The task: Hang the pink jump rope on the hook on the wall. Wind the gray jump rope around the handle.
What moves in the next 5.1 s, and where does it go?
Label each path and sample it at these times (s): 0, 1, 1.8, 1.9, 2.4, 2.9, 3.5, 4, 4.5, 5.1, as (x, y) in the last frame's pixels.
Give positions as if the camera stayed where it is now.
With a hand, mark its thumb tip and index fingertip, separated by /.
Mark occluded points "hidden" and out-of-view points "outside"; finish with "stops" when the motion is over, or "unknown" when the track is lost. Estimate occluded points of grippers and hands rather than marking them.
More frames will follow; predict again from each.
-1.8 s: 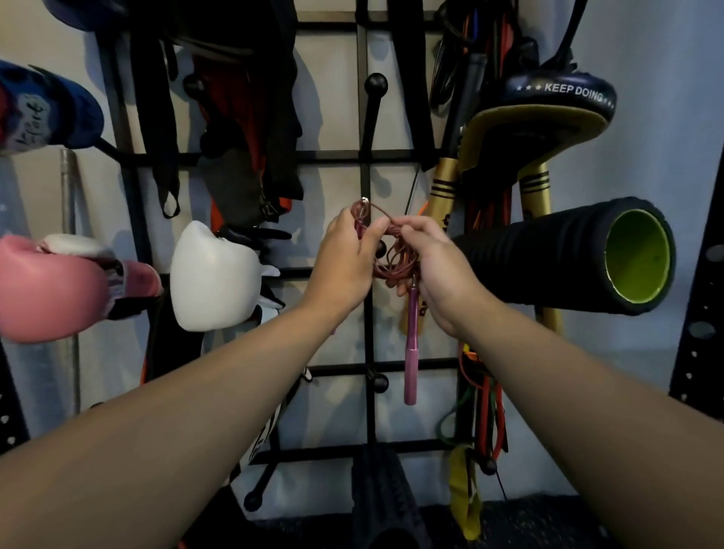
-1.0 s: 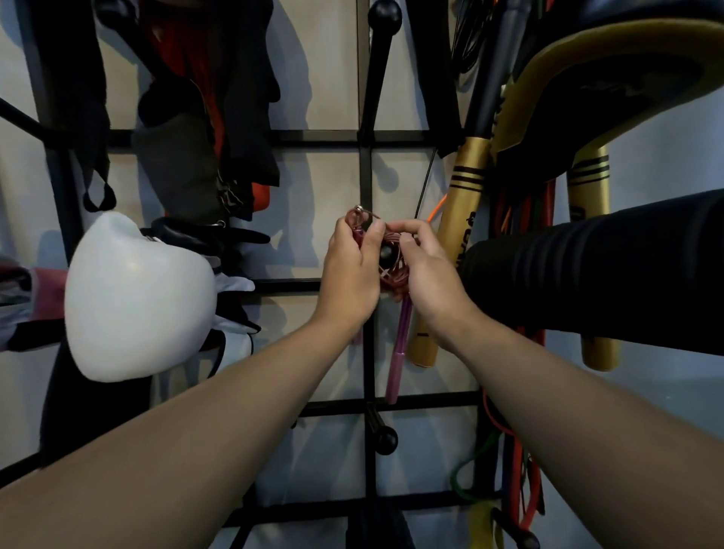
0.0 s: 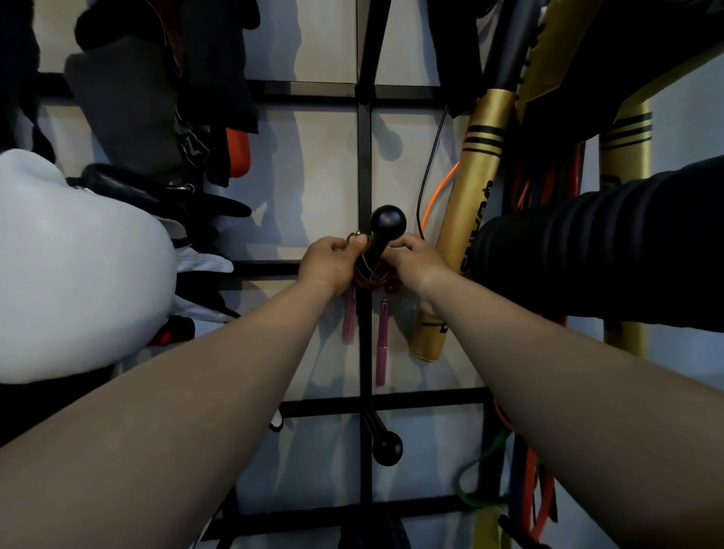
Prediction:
left hand: (362, 235)/(360, 252) (423, 119)/(434, 139) unknown
right hand: (379, 248)/(378, 251) outside/(546, 26) unknown

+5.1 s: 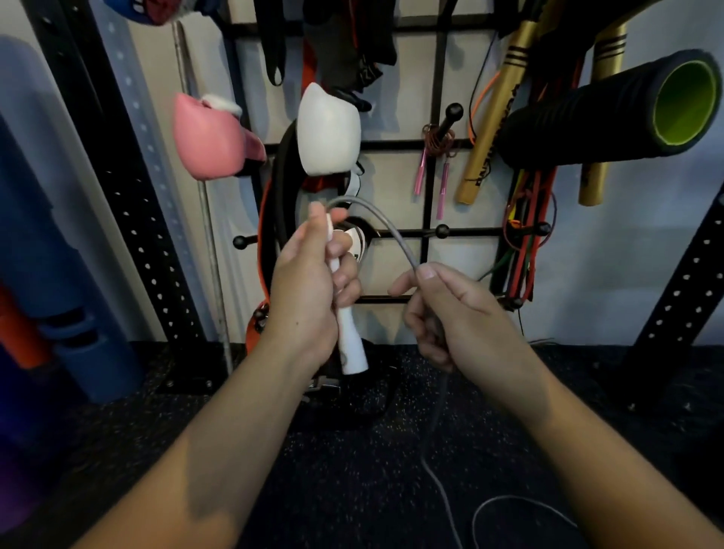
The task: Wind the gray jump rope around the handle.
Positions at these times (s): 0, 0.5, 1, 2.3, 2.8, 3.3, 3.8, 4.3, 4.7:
gray jump rope with white handle: (362, 260) (388, 255) (396, 292) (362, 255) (385, 339) (422, 303) (358, 253) (420, 282) (431, 323)
left hand: (317, 207)/(345, 218) (353, 233)/(348, 230) (399, 307)/(398, 289) (317, 207)/(333, 210) (392, 304)/(391, 329) (415, 266)/(424, 308) (320, 220)/(365, 247) (411, 252)/(389, 206) (455, 352)/(450, 312)
right hand: (424, 268)/(393, 293) (450, 252)/(421, 249) (427, 254)/(397, 256) (402, 284)/(387, 307) (401, 293)/(390, 310) (476, 248)/(453, 271) (413, 283)/(377, 295) (457, 267)/(466, 308) (441, 298)/(458, 322)

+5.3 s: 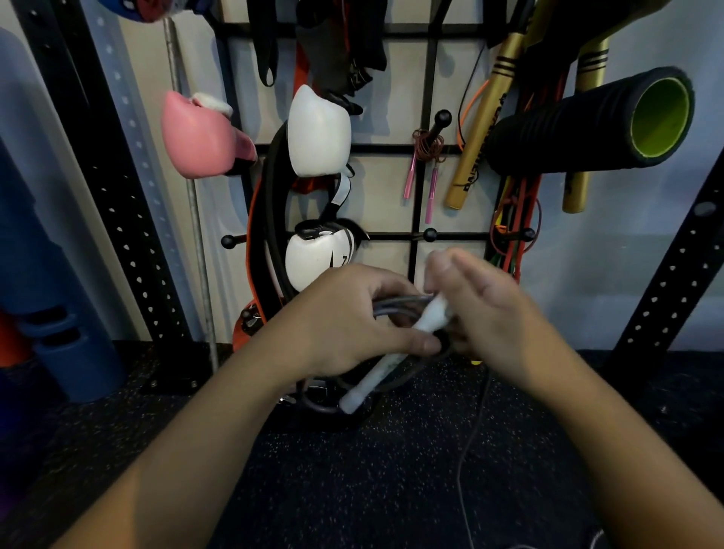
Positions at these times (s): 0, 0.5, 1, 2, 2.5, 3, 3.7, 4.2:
gray jump rope with white handle: (396, 334) (379, 267) (417, 290) (371, 242) (387, 251) (399, 327) (389, 309) (391, 272)
left hand: (437, 347)/(431, 317) (349, 219)/(365, 240) (377, 235)/(343, 186) (300, 172)/(331, 231) (367, 228)/(369, 243) (425, 365)/(428, 309) (397, 289)/(398, 273) (376, 238)/(373, 243)
right hand: (438, 254)/(425, 296) (415, 267)/(396, 278) (451, 248)/(435, 287) (495, 224)/(429, 282) (411, 273)/(397, 292) (399, 334)/(423, 349) (490, 226)/(448, 286) (414, 270)/(398, 273)

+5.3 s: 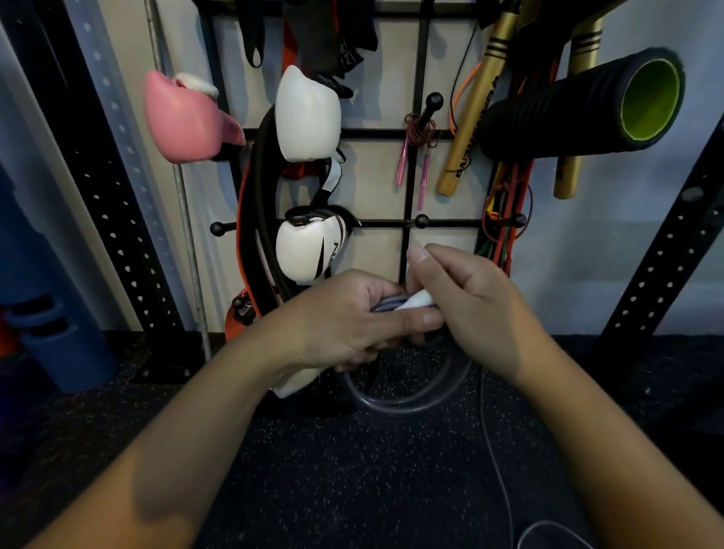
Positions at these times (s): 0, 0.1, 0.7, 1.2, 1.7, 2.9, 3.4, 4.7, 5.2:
gray jump rope with white handle: (405, 340) (400, 329) (375, 253) (388, 312) (382, 343) (397, 354) (399, 346) (410, 292) (395, 326)
left hand: (434, 314)/(418, 338) (417, 290)/(410, 315) (353, 234)/(374, 267) (412, 356)/(414, 276) (425, 368)/(407, 346) (420, 340)/(415, 266) (424, 312)/(415, 327) (421, 293)/(406, 214) (442, 361)/(438, 304)
right hand: (415, 245)/(413, 296) (436, 234)/(415, 287) (397, 273)/(382, 287) (399, 324)/(420, 339) (403, 313)/(419, 315) (399, 319)/(392, 337) (445, 241)/(421, 289) (438, 301)/(439, 314) (403, 319)/(427, 296)

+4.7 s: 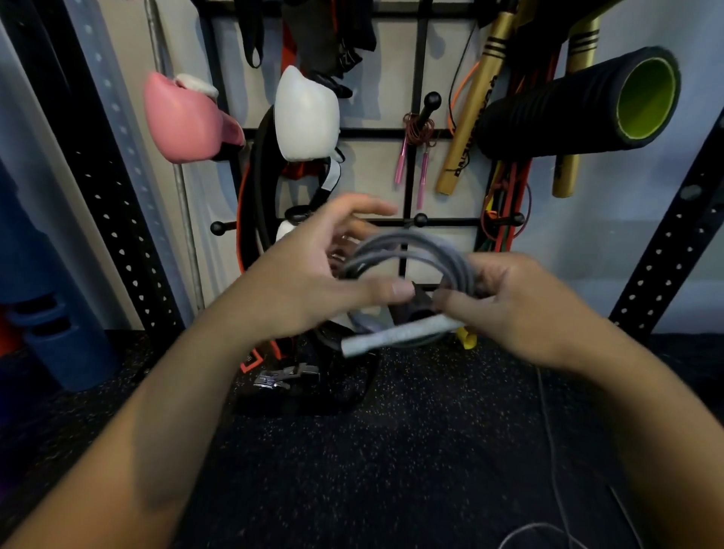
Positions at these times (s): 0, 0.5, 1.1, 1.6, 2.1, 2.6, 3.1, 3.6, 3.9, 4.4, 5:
gray jump rope with white handle: (405, 289) (390, 322) (376, 255) (407, 283) (411, 372) (368, 221) (382, 242) (398, 311) (404, 338) (382, 312) (419, 281)
left hand: (415, 289)/(401, 212) (436, 356)/(433, 301) (351, 203)/(365, 216) (349, 192)/(310, 188) (440, 356)/(418, 347) (313, 180)/(326, 228) (358, 233)/(403, 257) (420, 328)/(426, 231) (437, 386)/(443, 303) (407, 272)/(404, 261) (350, 205)/(328, 198)
right hand: (432, 297)/(433, 310) (397, 315)/(421, 293) (433, 240)/(399, 266) (427, 257)/(414, 277) (406, 281)/(410, 303) (449, 259)/(428, 287) (413, 268)/(402, 286) (423, 318)/(434, 328) (403, 342)/(413, 324) (492, 211)/(453, 270) (440, 250)/(439, 283)

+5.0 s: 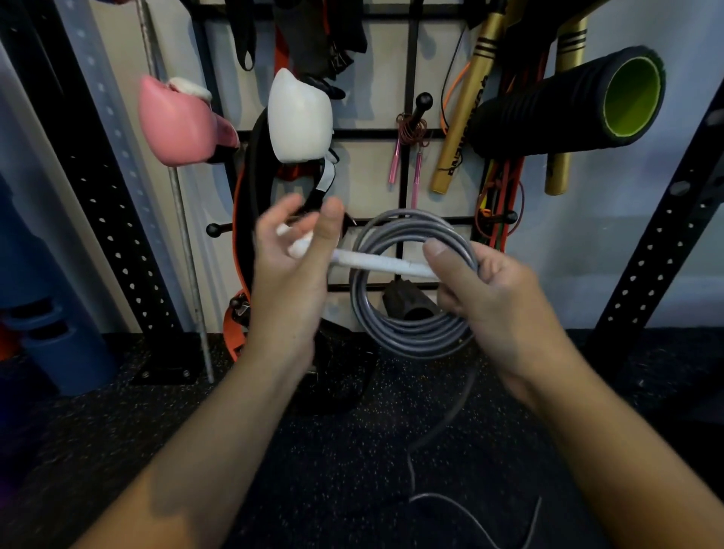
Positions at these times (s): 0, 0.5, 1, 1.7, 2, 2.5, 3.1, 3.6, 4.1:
gray jump rope with white handle: (409, 278) (402, 365) (392, 244) (390, 277) (410, 319) (395, 341) (403, 277) (422, 320) (411, 364)
left hand: (340, 205)/(320, 199) (427, 358)/(421, 334) (355, 194)/(348, 237) (389, 262)/(378, 216) (425, 380)/(457, 245) (423, 386)/(434, 288) (392, 234)/(387, 235) (402, 248)/(341, 135) (438, 349)/(437, 334)
right hand: (429, 248)/(429, 280) (388, 300)/(394, 294) (492, 223)/(440, 279) (421, 290)/(430, 306) (396, 343)/(405, 338) (394, 350)/(415, 319) (428, 260)/(406, 270) (417, 280)/(416, 305) (399, 298)/(407, 288)

